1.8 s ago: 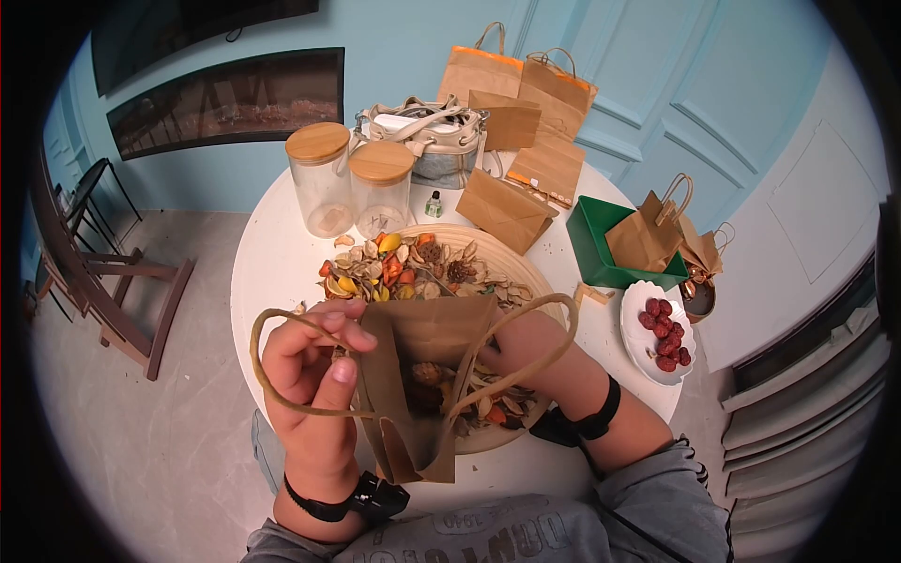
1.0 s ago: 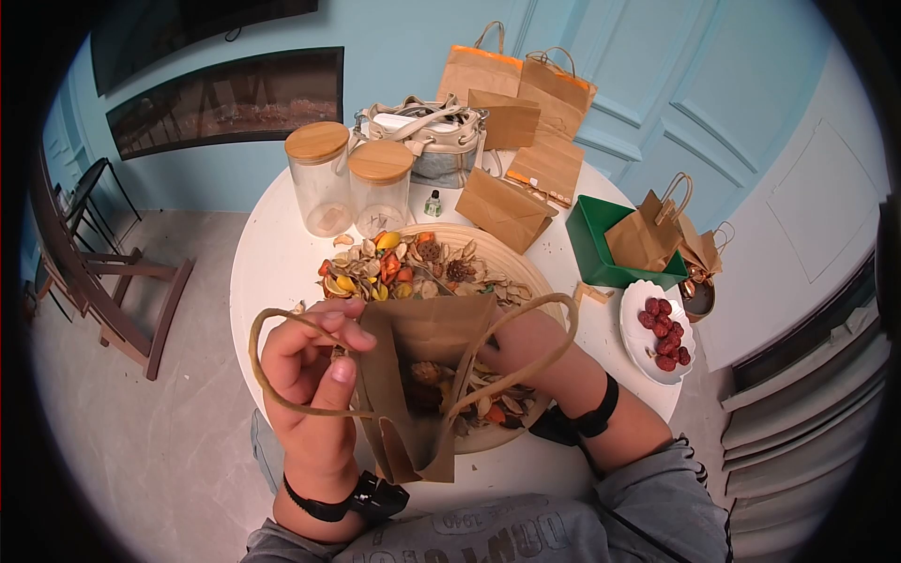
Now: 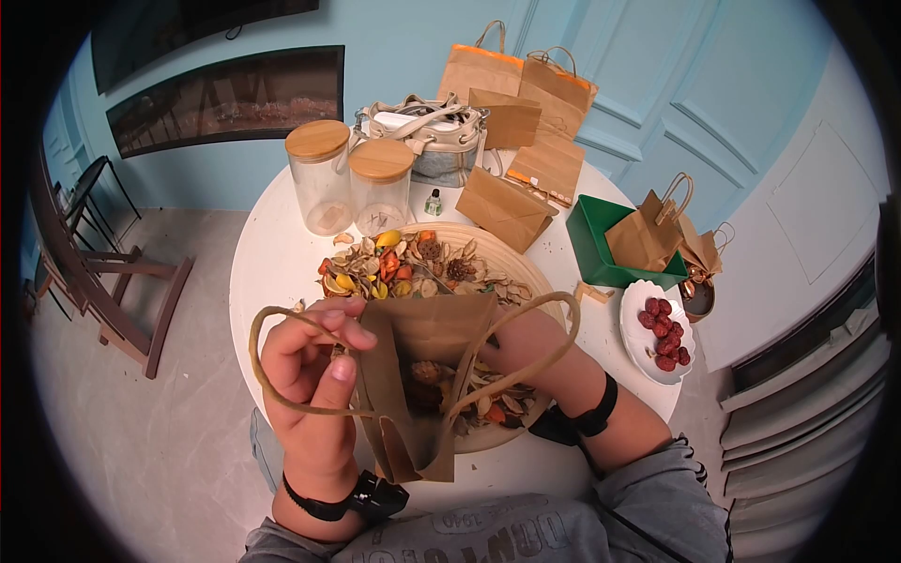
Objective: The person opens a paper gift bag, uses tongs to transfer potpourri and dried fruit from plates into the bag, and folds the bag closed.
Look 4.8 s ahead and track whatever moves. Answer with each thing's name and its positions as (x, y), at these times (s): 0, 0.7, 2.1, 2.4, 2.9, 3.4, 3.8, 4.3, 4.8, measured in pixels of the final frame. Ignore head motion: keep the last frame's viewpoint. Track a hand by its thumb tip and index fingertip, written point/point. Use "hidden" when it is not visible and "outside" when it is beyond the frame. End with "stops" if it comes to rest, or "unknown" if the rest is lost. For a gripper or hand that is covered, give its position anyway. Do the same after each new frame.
open brown paper gift bag with handles: (420, 381) (418, 382) (418, 381) (419, 384) (422, 387) (422, 387) (423, 387) (431, 399) (417, 384)
left hand: (352, 365)/(331, 319) (349, 363)/(332, 319) (344, 363)/(331, 320) (346, 366)/(334, 324) (347, 372)/(334, 324) (347, 373)/(337, 325) (347, 375)/(337, 325) (348, 395)/(341, 346) (346, 368)/(332, 320)

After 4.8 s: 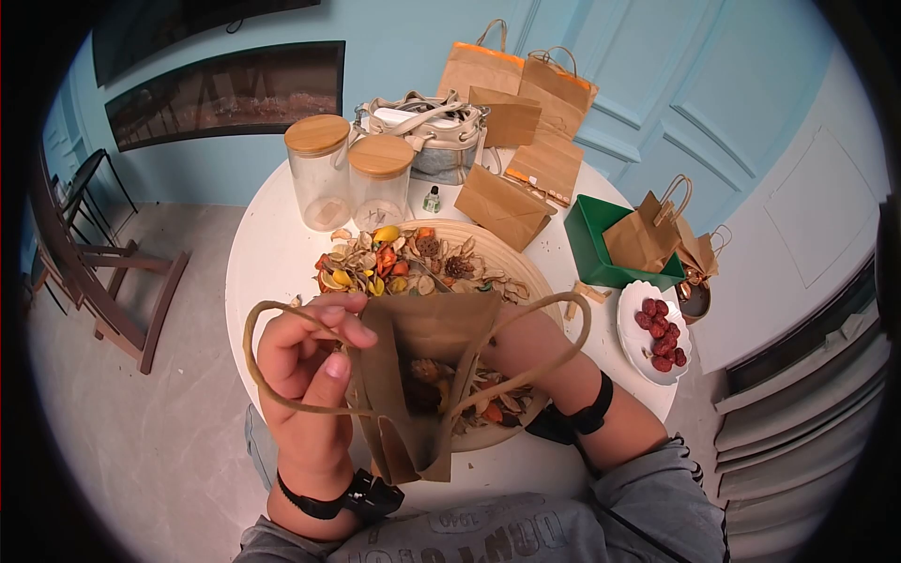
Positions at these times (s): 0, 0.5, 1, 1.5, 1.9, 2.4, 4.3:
right hand: (465, 340)/(483, 318) (464, 340)/(482, 318) (461, 338)/(473, 318) (460, 341)/(469, 317) stops

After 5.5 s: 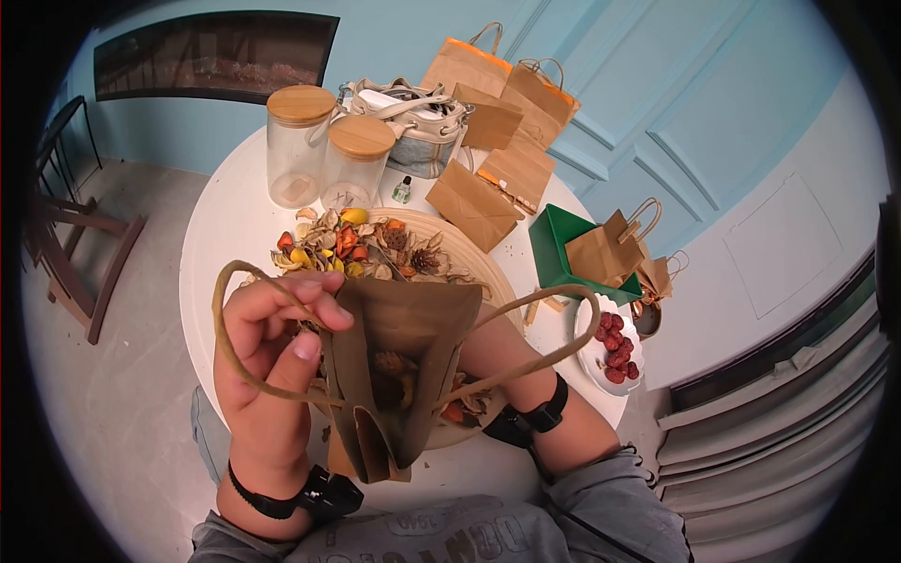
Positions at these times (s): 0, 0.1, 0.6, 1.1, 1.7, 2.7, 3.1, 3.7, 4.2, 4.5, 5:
open brown paper gift bag with handles: (393, 372) (393, 371) (394, 371) (395, 370) (393, 372) (393, 370) (385, 369) (368, 374) (368, 375) (378, 373) (385, 372)
right hand: (421, 332)/(421, 313) (422, 332)/(421, 314) (422, 334)/(421, 315) (420, 332)/(420, 314) (419, 332)/(421, 312) (424, 335)/(418, 312) (421, 333)/(409, 312) (419, 329)/(405, 307) (421, 328)/(408, 304) (381, 290)/(371, 266) (400, 310)/(389, 286)

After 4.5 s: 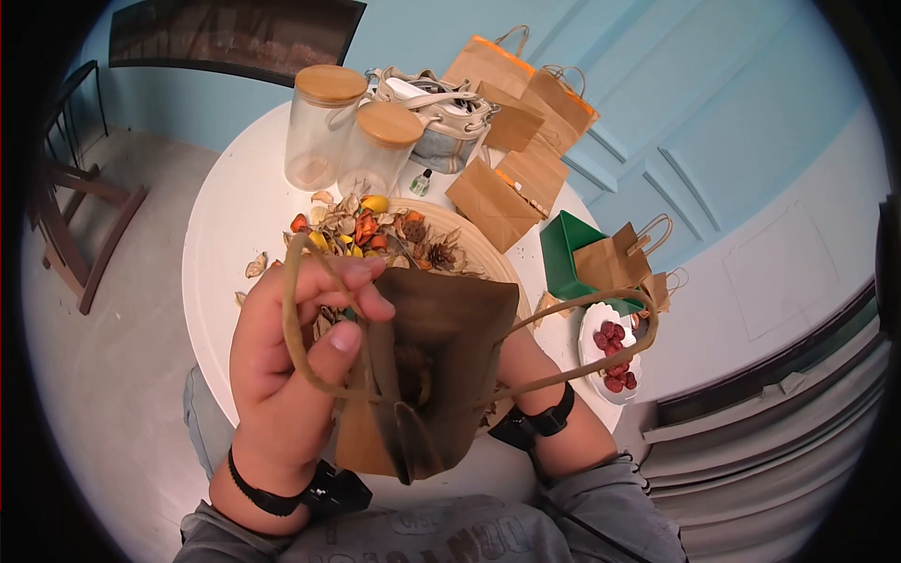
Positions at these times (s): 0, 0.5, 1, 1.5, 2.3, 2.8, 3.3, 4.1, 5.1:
open brown paper gift bag with handles: (422, 369) (429, 368) (431, 367) (428, 367) (412, 367) (406, 367) (401, 373) (415, 368) (411, 367)
right hand: (398, 281)/(389, 257) (417, 303)/(407, 278) (459, 348)/(449, 323) (441, 331)/(430, 306) (432, 326)/(421, 302) (431, 324)/(419, 303) (430, 322)/(419, 297) (439, 327)/(426, 297) (436, 325)/(422, 304)

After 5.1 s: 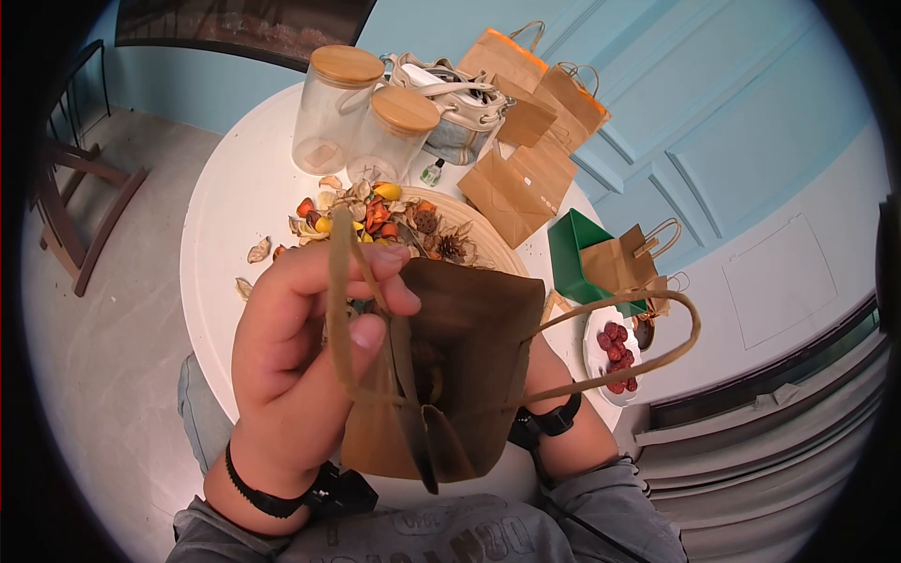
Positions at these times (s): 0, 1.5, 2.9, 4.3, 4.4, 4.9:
open brown paper gift bag with handles: (442, 369) (440, 367) (440, 367) (429, 360) (426, 361) (419, 360)
left hand: (376, 328)/(370, 256) (374, 329)/(375, 265) (376, 329)/(381, 259) (359, 313)/(363, 241) (361, 313)/(367, 243) (350, 310)/(357, 238)

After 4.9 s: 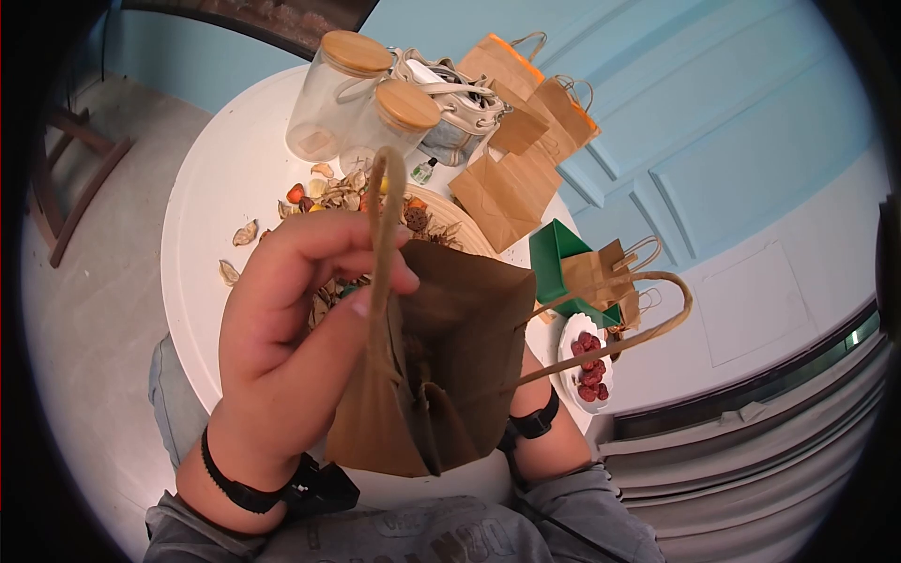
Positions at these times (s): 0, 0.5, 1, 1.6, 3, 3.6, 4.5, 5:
open brown paper gift bag with handles: (434, 356) (424, 360) (421, 361) (438, 357) (458, 359) hidden hidden (461, 359)
right hand: (437, 323)/(428, 286) (423, 321)/(417, 278) (424, 326)/(416, 281) (434, 323)/(427, 290) (432, 321)/(441, 301) (430, 319)/(445, 308) stops

